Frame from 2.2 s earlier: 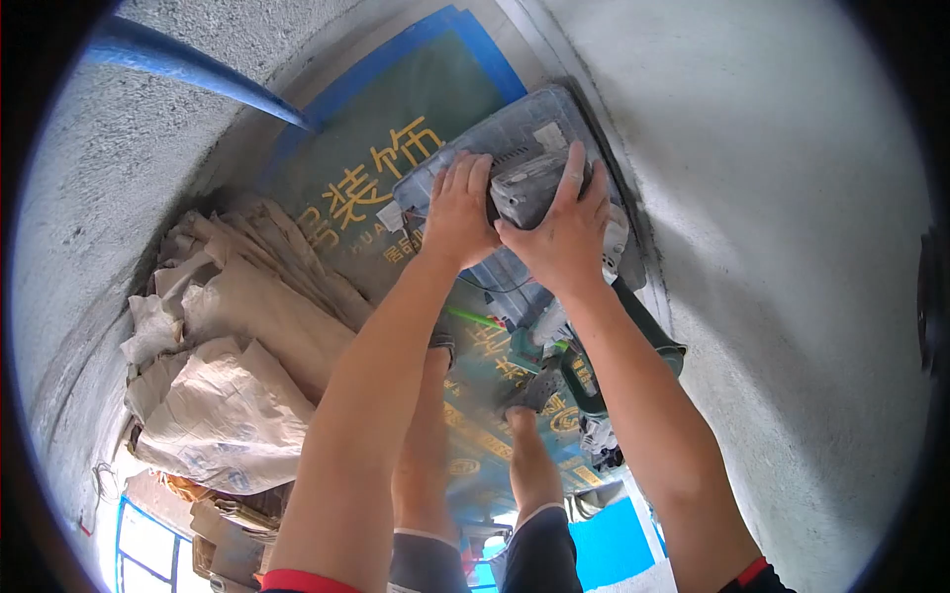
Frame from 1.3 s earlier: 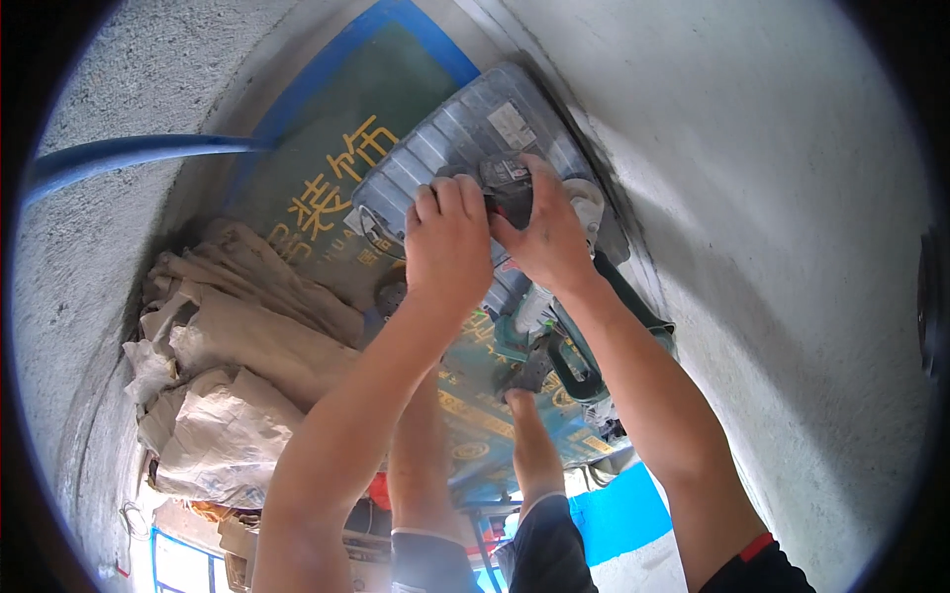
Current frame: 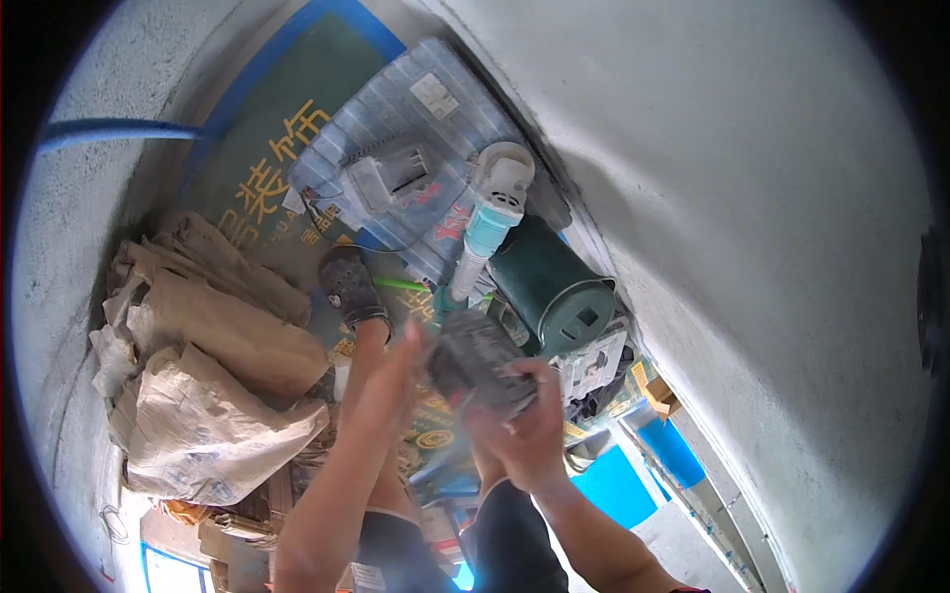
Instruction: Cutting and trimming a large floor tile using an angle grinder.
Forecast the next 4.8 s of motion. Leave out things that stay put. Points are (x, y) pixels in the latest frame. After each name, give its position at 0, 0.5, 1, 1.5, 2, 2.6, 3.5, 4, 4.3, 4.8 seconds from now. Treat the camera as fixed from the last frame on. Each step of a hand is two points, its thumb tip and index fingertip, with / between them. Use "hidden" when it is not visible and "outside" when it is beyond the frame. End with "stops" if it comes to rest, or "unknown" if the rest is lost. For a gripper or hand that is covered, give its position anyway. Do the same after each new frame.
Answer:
dark grey battery pack: (481, 368) (319, 442) (351, 522) outside outside outside outside outside outside outside
teal cordless angle grinder: (487, 228) (494, 231) (510, 268) outside hidden outside hidden outside outside outside
left hand: (412, 329)/(416, 325) (279, 470)/(308, 377) (306, 535)/(334, 461) outside outside outside outside outside outside outside
right hand: (472, 424)/(511, 368) (462, 248)/(496, 248) (475, 285)/(482, 270) outside unknown

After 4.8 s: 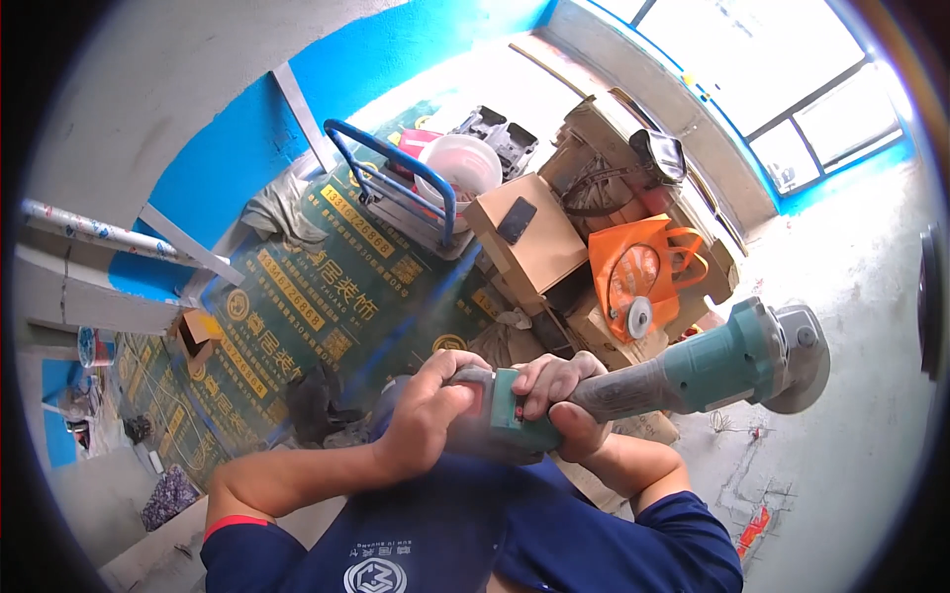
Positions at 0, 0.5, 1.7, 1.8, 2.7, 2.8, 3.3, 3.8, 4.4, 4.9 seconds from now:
dark grey battery pack: (472, 412) (399, 324) (69, 330) (58, 345) hidden hidden (112, 548) outside outside outside
teal cordless angle grinder: (686, 377) (586, 215) (42, 247) hidden hidden hidden hidden outside outside outside
left hand: (465, 392)/(487, 375) (404, 328)/(385, 289) (65, 344)/(68, 333) (55, 361)/(57, 354) unknown
right hand: (561, 414)/(559, 401) (487, 245)/(494, 238) (49, 293)/(53, 287) (38, 310)/(41, 305) unknown

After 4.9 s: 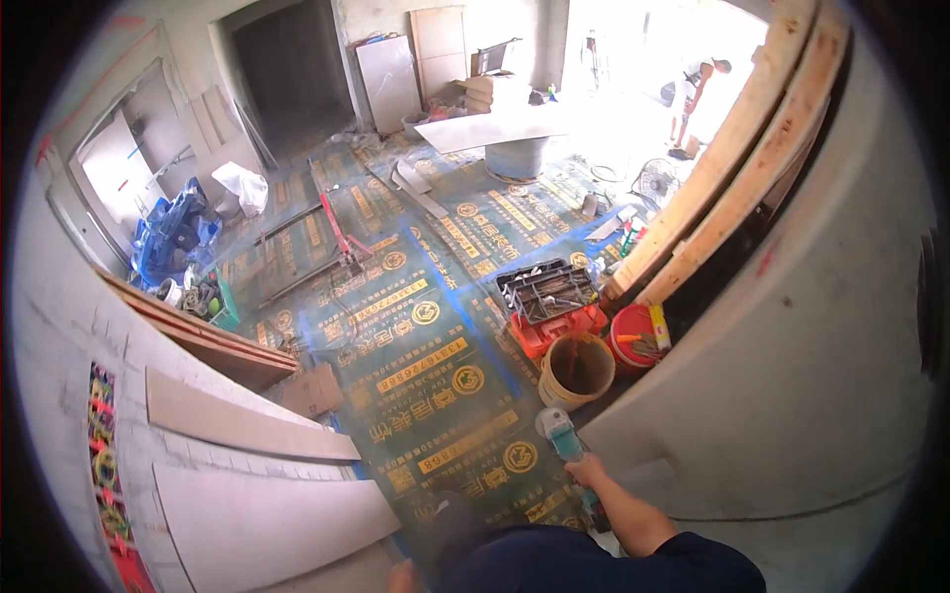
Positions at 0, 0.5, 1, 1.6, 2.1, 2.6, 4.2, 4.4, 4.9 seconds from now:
dark grey battery pack: (597, 513) hidden hidden hidden (408, 128) (391, 104) (493, 89) stops
teal cordless angle grinder: (568, 446) (541, 383) (498, 255) (434, 164) (416, 122) (413, 102) (488, 107) stops
left hand: (417, 556)/(422, 557) (343, 379)/(349, 381) (346, 282)/(349, 282) (326, 191)/(327, 192) (337, 158)/(336, 162) (344, 122)/(343, 121) (456, 113)/(456, 115) stops
right hand: (564, 477)/(575, 469) (529, 396)/(540, 404) (489, 267)/(500, 273) (427, 168)/(433, 172) (411, 123)/(416, 126) (405, 103)/(407, 106) (485, 101)/(490, 103) stops

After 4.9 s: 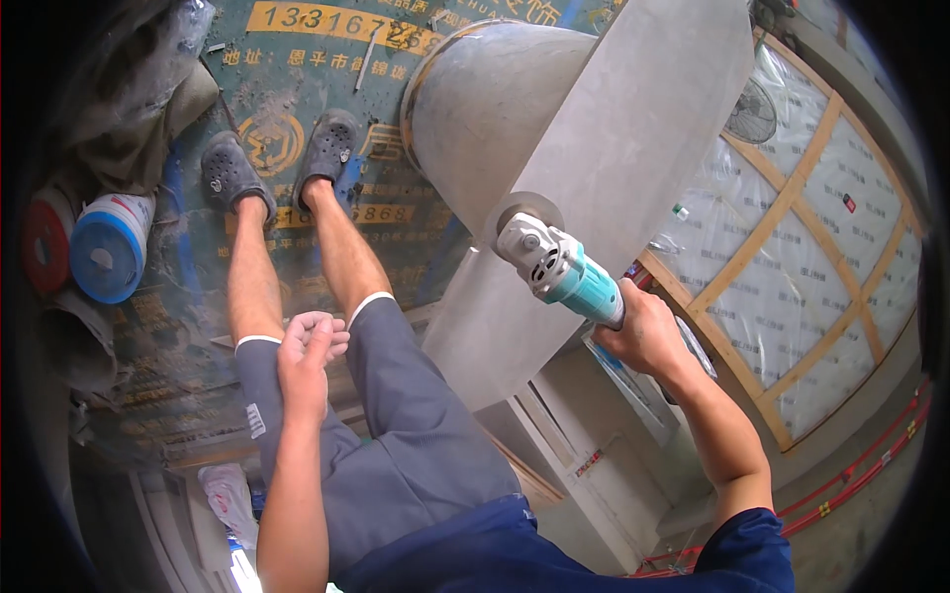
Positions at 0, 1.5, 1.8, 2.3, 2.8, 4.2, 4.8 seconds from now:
dark grey battery pack: (693, 353) hidden (697, 317) (720, 298) hidden (746, 263) (771, 224)
teal cordless angle grinder: (588, 289) (609, 258) (591, 275) (613, 240) (631, 205) (629, 197) (657, 159)
right hand: (605, 327)/(618, 304) (619, 297)/(630, 274) (611, 308)/(623, 283) (633, 276)/(644, 255) (651, 245)/(660, 229) (656, 232)/(667, 212) (688, 194)/(694, 176)

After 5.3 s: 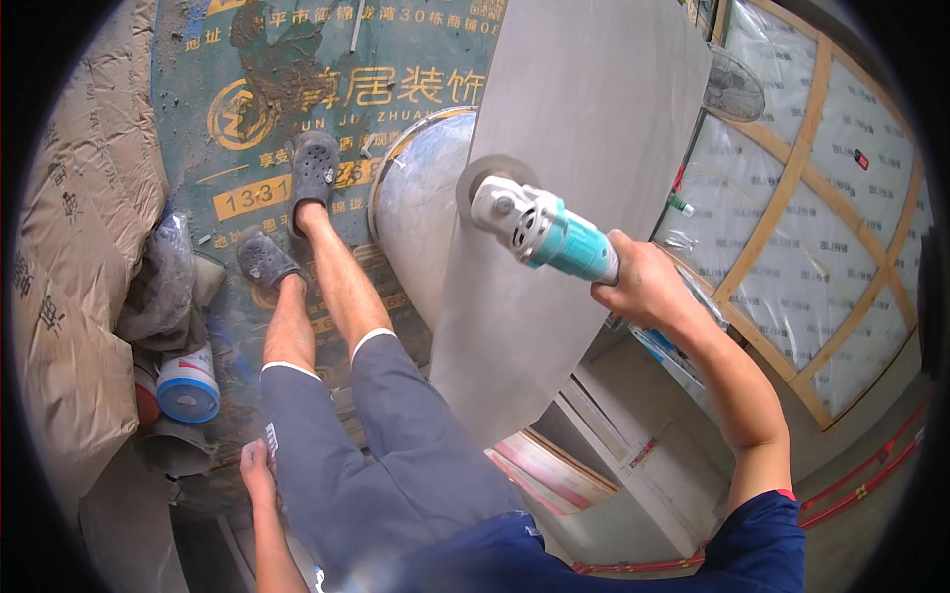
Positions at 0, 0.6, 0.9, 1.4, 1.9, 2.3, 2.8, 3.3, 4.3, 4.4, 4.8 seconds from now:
dark grey battery pack: (704, 304) (717, 279) (713, 272) (722, 254) (736, 236) (738, 232) (741, 227) (750, 187) (773, 123) (775, 119) (771, 112)
teal cordless angle grinder: (574, 248) (580, 223) (575, 234) (576, 220) (588, 185) (608, 131) (617, 113) (624, 72) outside outside outside
left hand: (258, 439)/(264, 443) (262, 438)/(268, 442) (265, 439)/(270, 444) (267, 437)/(272, 441) (267, 433)/(272, 437) (267, 435)/(272, 439) (268, 436)/(274, 439) (275, 442)/(278, 448) (284, 445)/(285, 452) stops
right hand: (602, 285)/(614, 262) (610, 261)/(621, 239) (610, 267)/(620, 242) (614, 249)/(625, 225) (626, 220)/(632, 199) (643, 177)/(644, 162) (653, 157)/(652, 142) (667, 117)/(663, 105) (682, 42)/(675, 35) (682, 36)/(675, 31) (680, 26)/(674, 24)

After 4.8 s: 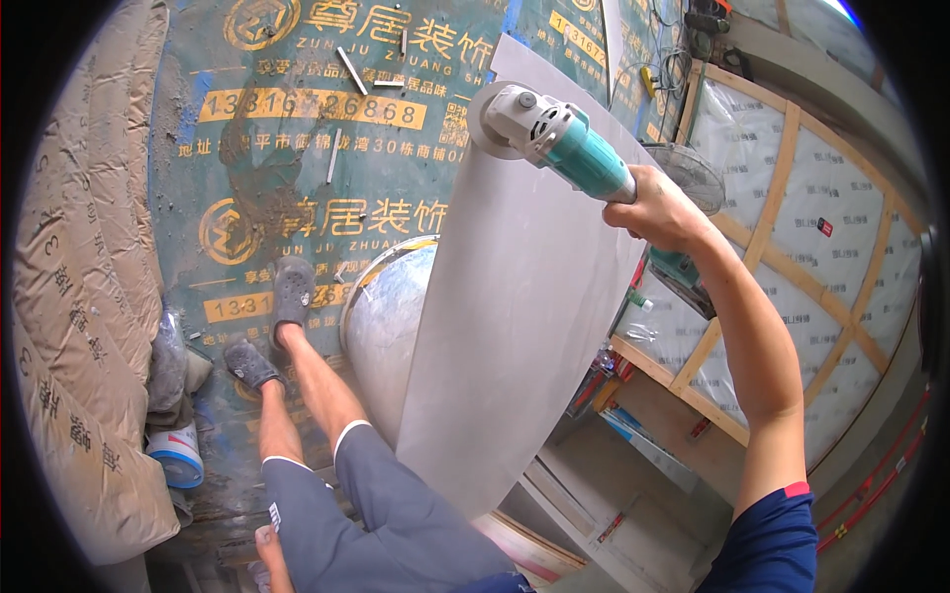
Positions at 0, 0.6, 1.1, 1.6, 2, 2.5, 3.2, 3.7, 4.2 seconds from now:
dark grey battery pack: (689, 294) (687, 291) (692, 292) (685, 304) (687, 302) (682, 314) (676, 330) (679, 319) (686, 307)
teal cordless angle grinder: (588, 160) (585, 167) (585, 173) (578, 195) (581, 176) (579, 196) (569, 222) (579, 204) (584, 188)
right hand: (612, 215)/(611, 202) (612, 218)/(610, 200) (615, 221)/(616, 205) (609, 245)/(607, 224) (611, 233)/(612, 216) (608, 252)/(608, 233) (599, 274)/(598, 253) (606, 257)/(606, 239) (611, 243)/(610, 225)

